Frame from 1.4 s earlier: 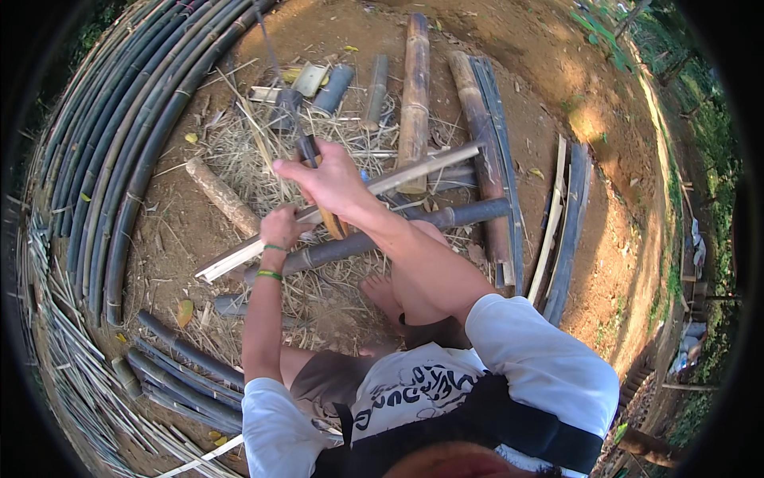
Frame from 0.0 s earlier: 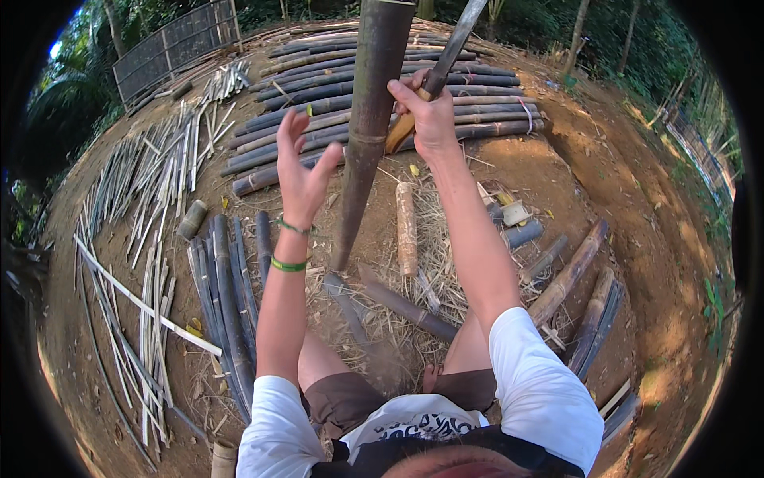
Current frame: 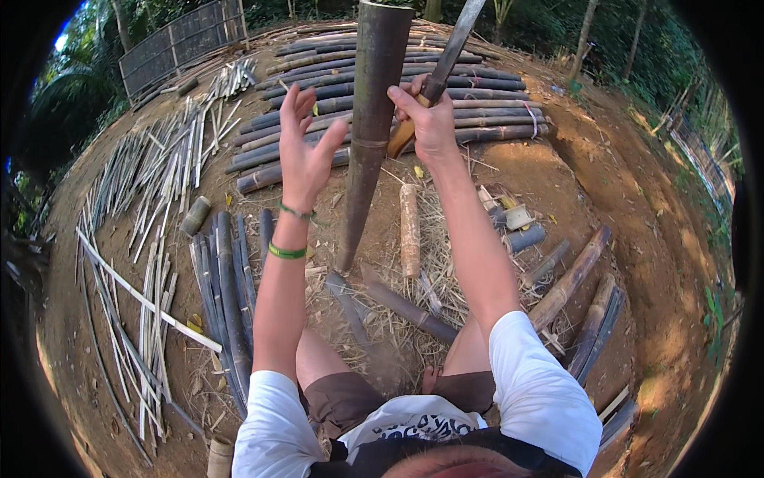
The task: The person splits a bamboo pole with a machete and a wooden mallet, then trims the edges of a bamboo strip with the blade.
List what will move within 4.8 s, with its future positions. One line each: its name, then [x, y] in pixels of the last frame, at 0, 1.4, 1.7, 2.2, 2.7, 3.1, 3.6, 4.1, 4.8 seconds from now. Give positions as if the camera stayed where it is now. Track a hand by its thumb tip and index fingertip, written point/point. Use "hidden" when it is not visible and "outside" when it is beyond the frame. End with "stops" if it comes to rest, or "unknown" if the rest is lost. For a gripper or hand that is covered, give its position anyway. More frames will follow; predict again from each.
machete with wooden handle: [444, 67] [407, 192] [419, 195] [414, 197] [395, 197] [399, 194] [391, 206] [392, 207] [398, 207]
split bamboo length: [370, 141] [345, 170] [328, 161] [328, 159] [353, 169] [358, 168] [364, 171] [365, 179] [370, 182]
left hand: [352, 120]/[309, 88] [358, 167]/[339, 152] [327, 144]/[311, 133] [325, 140]/[311, 131] [368, 161]/[352, 148] [375, 169]/[359, 157] [371, 170]/[351, 158] [377, 181]/[350, 175] [381, 181]/[360, 178]
right hand: [397, 90]/[418, 95] [427, 284]/[414, 287] [434, 276]/[421, 282] [430, 283]/[418, 286] [418, 282]/[411, 284] [420, 277]/[417, 280] [412, 283]/[415, 280] [418, 298]/[417, 297] [429, 302]/[430, 305]

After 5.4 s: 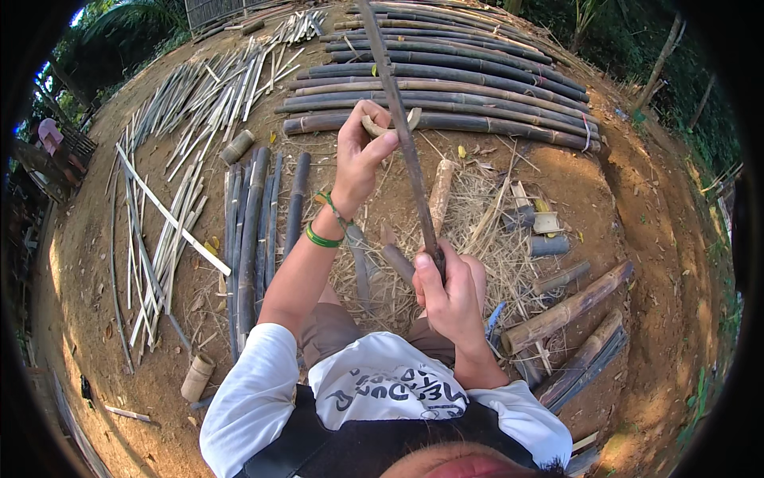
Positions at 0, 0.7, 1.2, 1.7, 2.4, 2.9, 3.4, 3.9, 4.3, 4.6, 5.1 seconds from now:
machete with wooden handle: [412, 161] [412, 164] [420, 157] [435, 117] [439, 33] [420, 13] outside outside [427, 18] [412, 38] [485, 91]
split bamboo length: [389, 131] [390, 132] [393, 131] [406, 78] [407, 37] [397, 21] [373, 7] [349, 8] [337, 17] [327, 15] [343, 61]
left hand: [396, 137]/[381, 128] [401, 143]/[382, 128] [337, 87]/[327, 55] outside [412, 20]/[396, 27] [401, 1]/[391, 14] outside outside outside outside [140, 65]/[154, 75]
right hand: [416, 257]/[420, 263] [417, 258]/[423, 263] [427, 245]/[434, 250] [444, 176]/[448, 191] [444, 48]/[449, 86] [431, 29]/[439, 62] outside/[401, 20] outside/[401, 5] [405, 33]/[412, 48] [378, 57]/[383, 69] [444, 66]/[440, 89]

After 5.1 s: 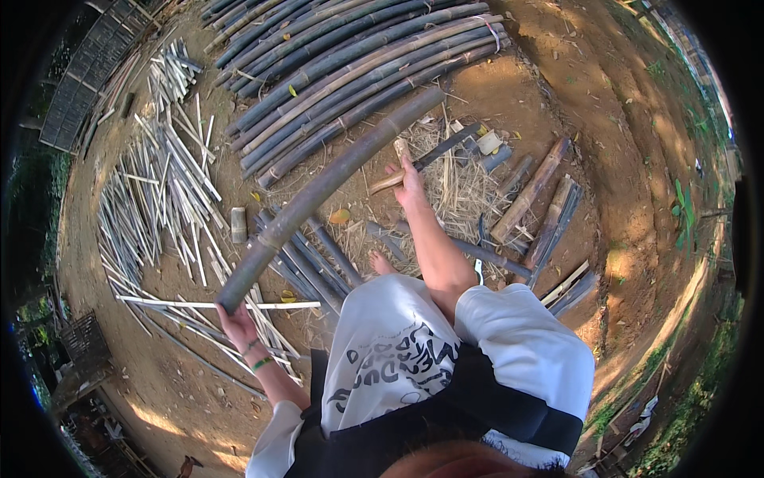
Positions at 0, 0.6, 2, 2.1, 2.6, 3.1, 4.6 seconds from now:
machete with wooden handle: [432, 155] [432, 89] [379, 181] [373, 181] [365, 188] [357, 184] [375, 195]
split bamboo length: [328, 182] [372, 108] [351, 170] [347, 170] [345, 172] [343, 173] [352, 169]
left hand: [214, 308]/[221, 296] [282, 263]/[279, 268] [354, 179]/[345, 171] [349, 179]/[344, 170] [343, 179]/[337, 170] [340, 171]/[337, 167] [384, 116]/[387, 82]
right hand: [400, 155]/[399, 159] [397, 100]/[387, 97] [396, 228]/[402, 236] [392, 225]/[399, 235] [380, 220]/[387, 235] [374, 215]/[385, 230] [395, 227]/[404, 236]

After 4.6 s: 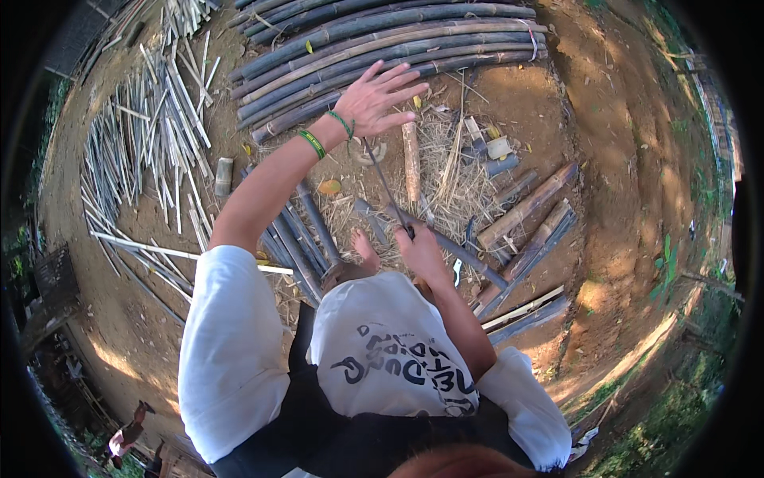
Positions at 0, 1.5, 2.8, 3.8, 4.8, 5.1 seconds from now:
machete with wooden handle: [384, 185] [219, 188] [355, 169] [354, 168] [359, 179] [353, 185]
wooden log mallet: [412, 161] [409, 153] [424, 146] [425, 109] [420, 133] [420, 161]
split bamboo length: [366, 151] [292, 148] [379, 146] [372, 133] [381, 133] [365, 141]
left hand: [425, 110]/[440, 73] [242, 216]/[241, 218] [345, 202]/[334, 206] [350, 191]/[342, 192] [358, 193]/[352, 194] [353, 204]/[344, 205]
right hand: [398, 225]/[403, 235] [403, 185]/[421, 178] [450, 210]/[457, 178] [448, 171]/[454, 142] [435, 180]/[444, 159] [434, 202]/[438, 182]

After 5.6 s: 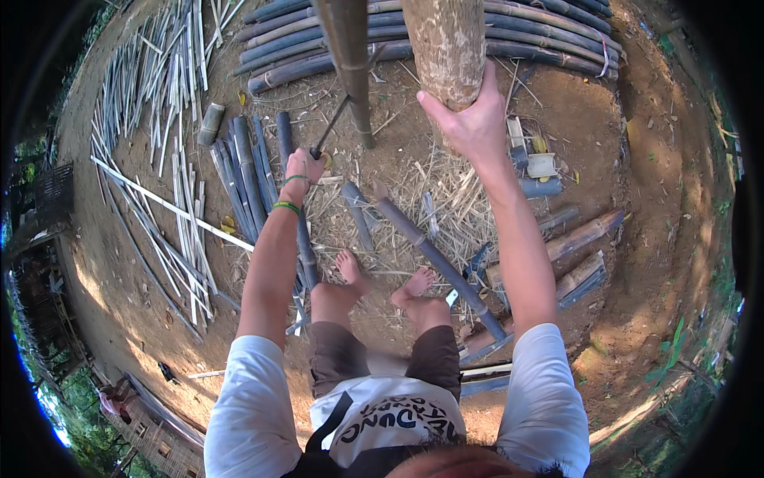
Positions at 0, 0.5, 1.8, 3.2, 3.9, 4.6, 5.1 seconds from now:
machete with wooden handle: [331, 125] [341, 130] [349, 131] [380, 162] [386, 138] [451, 167] [499, 194]
wooden log mallet: [448, 42] [458, 74] [434, 125] [427, 159] stops
split bamboo length: [350, 54] [368, 47] [354, 33] [336, 89] [318, 97] [380, 87] [439, 84]
pale bamboo strip: hidden hidden hidden [370, 47] [478, 137] stops
left hand: [327, 156]/[314, 159] [335, 161]/[326, 163] [355, 149]/[344, 159] [296, 58]/[296, 48] [212, 35]/[225, 36] unknown
right hand: [427, 100]/[456, 66] [438, 128]/[454, 109] [425, 172]/[439, 160] [378, 184]/[382, 181] [389, 174]/[396, 176] [435, 189]/[438, 194] [475, 200]/[473, 205]

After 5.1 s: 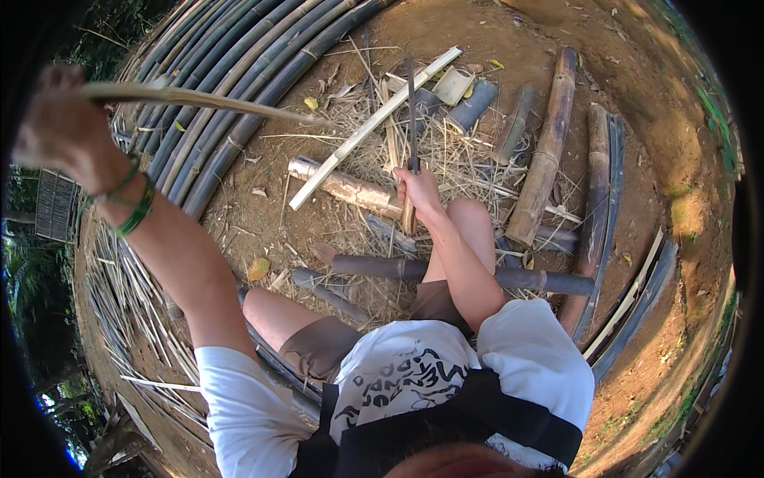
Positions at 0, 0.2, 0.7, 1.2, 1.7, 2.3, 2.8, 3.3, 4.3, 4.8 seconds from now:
machete with wooden handle: [413, 137] [428, 139] [443, 150] [437, 160] [425, 171] [428, 166] [375, 201] [382, 191] [170, 161] [185, 111]
split bamboo length: [197, 99] [280, 73] [384, 55] [399, 74] stops
pale bamboo strip: [372, 122] [372, 122] [372, 122] [381, 117] [384, 125] [411, 83] [393, 100] stops
dark bamboo pole: [233, 291] [233, 291] [233, 291] [233, 291] [233, 291] [233, 291] [233, 291] [267, 322] [159, 259] [200, 141]
right hand: [396, 171]/[400, 177] [406, 169]/[410, 175] [419, 172]/[425, 181] [419, 186]/[424, 198] [409, 199]/[415, 209] [414, 190]/[420, 201] [370, 214]/[380, 215] [383, 206]/[390, 206] [159, 191]/[167, 184] [178, 142]/[181, 146]

